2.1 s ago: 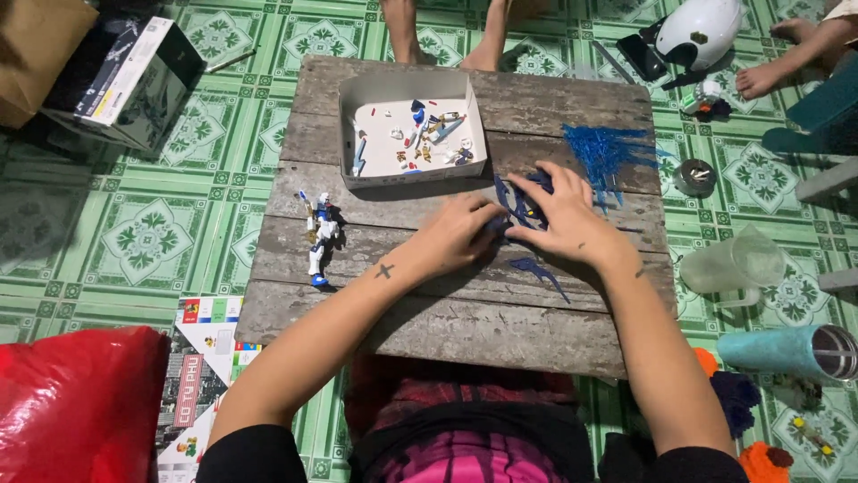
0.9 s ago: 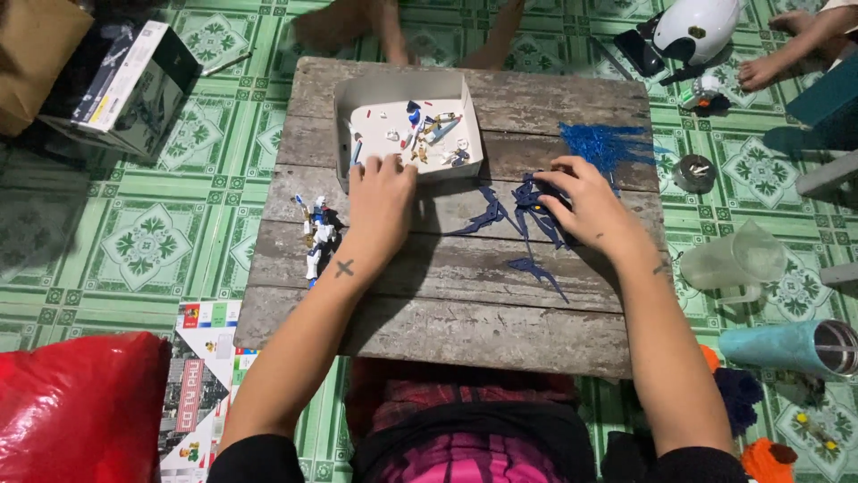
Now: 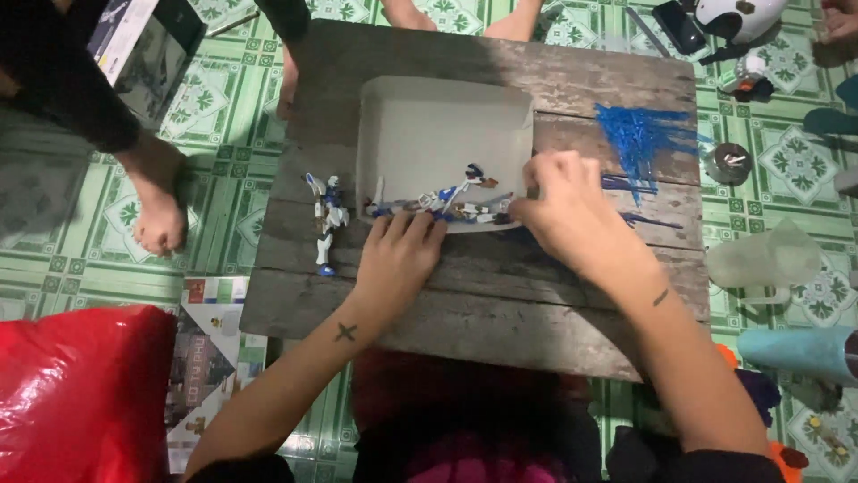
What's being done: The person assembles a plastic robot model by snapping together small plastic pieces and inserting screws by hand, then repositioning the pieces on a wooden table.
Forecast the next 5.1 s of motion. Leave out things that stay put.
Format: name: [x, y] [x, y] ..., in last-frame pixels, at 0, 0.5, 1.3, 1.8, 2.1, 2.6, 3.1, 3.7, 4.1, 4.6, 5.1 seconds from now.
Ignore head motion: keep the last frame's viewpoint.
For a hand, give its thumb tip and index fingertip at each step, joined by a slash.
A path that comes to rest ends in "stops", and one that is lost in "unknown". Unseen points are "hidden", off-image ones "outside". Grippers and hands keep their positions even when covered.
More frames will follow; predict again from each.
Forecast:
white cardboard parts tray: [446, 156] [449, 158] [459, 161] [461, 157] [459, 157] [429, 115] stops
small dark blue model piece: hidden hidden hidden hidden hidden [550, 201] [529, 197] [522, 194] [524, 197] [520, 206] hidden
left hand: [435, 227]/[439, 226] [438, 226]/[437, 224] [436, 221]/[440, 219] [432, 226]/[440, 217] [429, 228]/[440, 214] [415, 167]/[429, 148] [526, 209]/[534, 183] [515, 202]/[520, 189] [512, 202]/[521, 193] [507, 209]/[514, 199] [517, 211]/[513, 210]
right hand: [517, 210]/[526, 214] [502, 216]/[506, 206] [501, 231]/[505, 227] [494, 236]/[496, 229] [491, 223]/[490, 218] [559, 208]/[552, 200] [535, 207]/[534, 199] [535, 212]/[536, 192] [525, 202]/[536, 157] [530, 202]/[536, 156] [525, 204]/[515, 172]

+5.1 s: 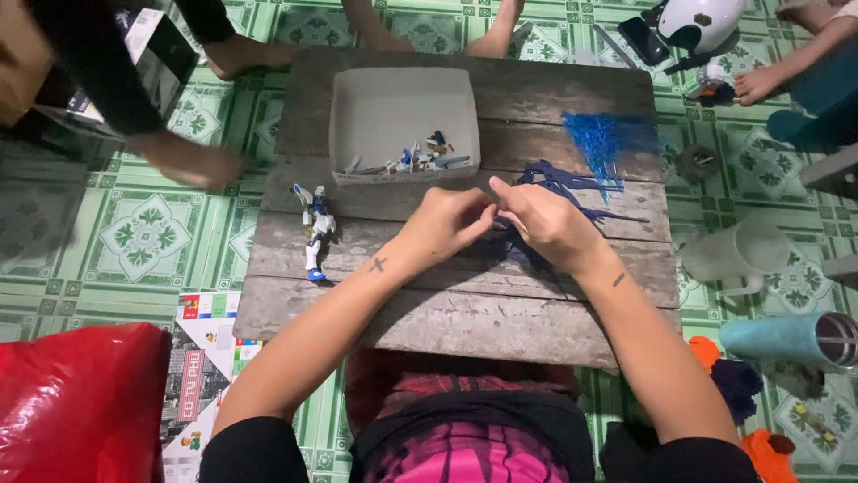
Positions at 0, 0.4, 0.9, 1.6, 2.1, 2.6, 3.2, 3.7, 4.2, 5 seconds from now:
left hand: [493, 212]/[490, 212] [489, 221]/[476, 227] [490, 220]/[472, 222] [479, 204]/[475, 209] [486, 198]/[499, 189] [487, 206]/[497, 194] [486, 199]/[495, 189] [486, 201]/[493, 191] [488, 204]/[504, 183] [493, 194]/[501, 173]
right hand: [500, 205]/[487, 175] [489, 212]/[471, 196] [486, 213]/[469, 192] [488, 203]/[467, 165] [501, 197]/[511, 142] [502, 199]/[504, 147] [498, 198]/[496, 154] [497, 196]/[485, 167] [498, 193]/[494, 162] [501, 191]/[502, 177]

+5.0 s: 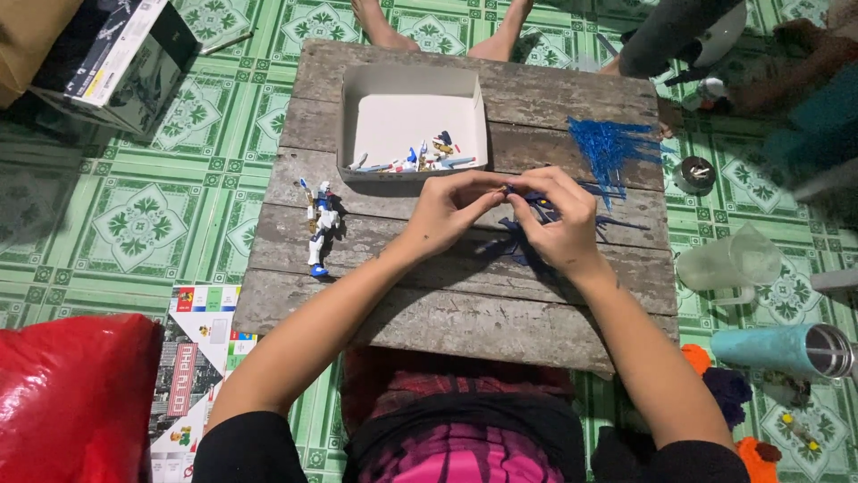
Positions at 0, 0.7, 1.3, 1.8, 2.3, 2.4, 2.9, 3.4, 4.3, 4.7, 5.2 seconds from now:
small dark blue model piece: [507, 192] [508, 194] [508, 199] [511, 203] [513, 206] [513, 207] [504, 214] [510, 196] [510, 203] [512, 207] [514, 210]
left hand: [500, 196]/[509, 176] [498, 194]/[509, 181] [502, 198]/[513, 174] [500, 205]/[511, 184] [502, 214]/[509, 191] [502, 211]/[509, 192] [494, 205]/[503, 204] [501, 195]/[510, 188] [503, 200]/[509, 208] [500, 205]/[511, 201] [502, 214]/[508, 205]
right hand: [508, 193]/[510, 179] [507, 197]/[513, 187] [510, 202]/[514, 189] [513, 204]/[516, 189] [518, 204]/[522, 190] [516, 204]/[521, 190] [506, 213]/[507, 201] [509, 196]/[516, 185] [507, 205]/[513, 192] [509, 205]/[522, 188] [510, 210]/[515, 197]

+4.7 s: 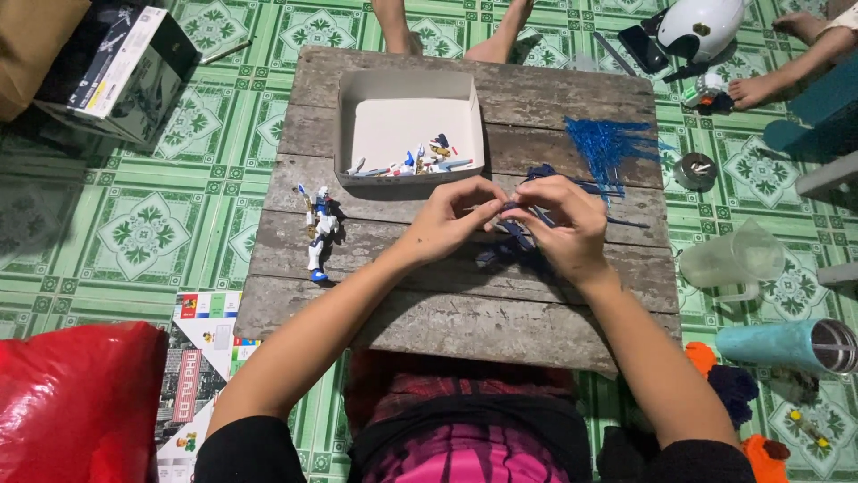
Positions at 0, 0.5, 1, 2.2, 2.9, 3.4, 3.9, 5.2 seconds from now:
left hand: [498, 205]/[509, 201] [499, 214]/[505, 205] [497, 218]/[500, 206] [490, 220]/[485, 224] [488, 220]/[485, 223] [492, 201]/[503, 194] [494, 210]/[509, 196] [485, 207]/[497, 199]
right hand: [506, 205]/[519, 188] [507, 210]/[511, 197] [501, 212]/[494, 205] [502, 206]/[489, 193] [500, 213]/[480, 193] [504, 202]/[510, 168] [506, 205]/[505, 170] [504, 208]/[498, 191]

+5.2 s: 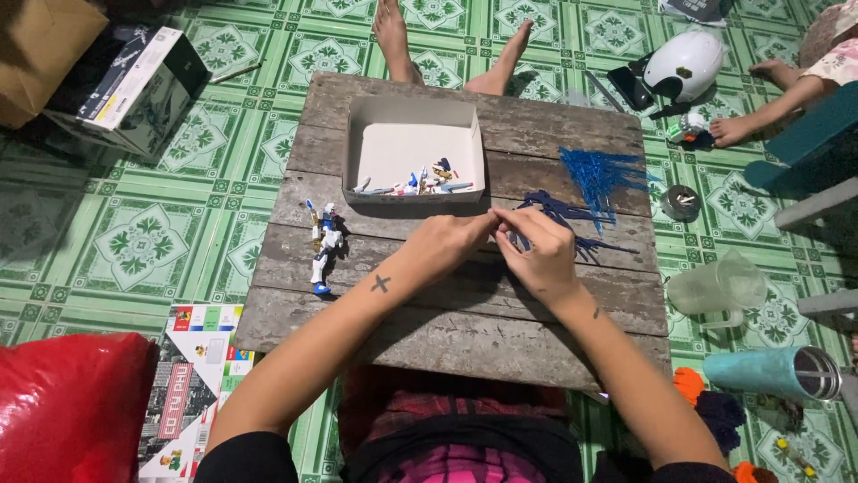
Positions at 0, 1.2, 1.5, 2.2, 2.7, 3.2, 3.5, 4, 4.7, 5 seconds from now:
small dark blue model piece: hidden hidden hidden hidden [488, 227] [504, 234] [505, 234] [501, 226] [505, 220] [501, 217]
left hand: [481, 225]/[493, 218] [484, 229]/[480, 235] [485, 227]/[488, 224] [484, 222]/[485, 222] [483, 216]/[483, 211] [486, 219]/[492, 209] [486, 219]/[497, 206] [495, 228]/[499, 214] [500, 231]/[506, 208] [497, 224]/[504, 201]
right hand: [499, 227]/[494, 210] [492, 232]/[480, 208] [490, 229]/[481, 202] [492, 233]/[483, 203] [494, 233]/[483, 204] [511, 233]/[498, 207] [516, 232]/[505, 219] [504, 231]/[501, 226] [509, 222]/[507, 239] [501, 221]/[505, 217]

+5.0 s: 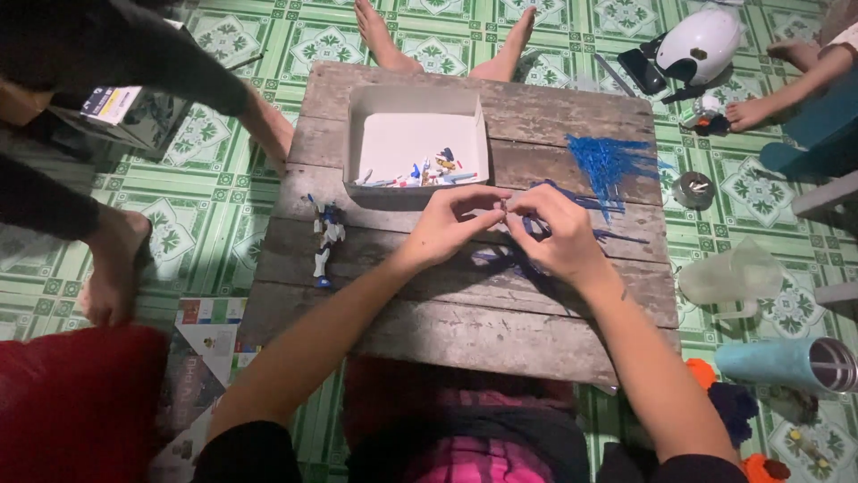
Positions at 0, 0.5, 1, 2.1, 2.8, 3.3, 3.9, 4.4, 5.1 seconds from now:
left hand: [502, 216]/[508, 193] [491, 207]/[501, 189] [496, 213]/[499, 206] [493, 223]/[498, 219] [494, 210]/[494, 194] [499, 220]/[500, 208] [498, 220]/[498, 214] [497, 217]/[498, 214] [502, 222]/[507, 201]
right hand: [505, 213]/[509, 209] [512, 207]/[508, 205] [508, 205]/[504, 205] [509, 210]/[502, 208] [508, 210]/[505, 207] [506, 209]/[508, 196] [505, 209]/[500, 198] [503, 218]/[497, 210] [507, 215]/[500, 194]

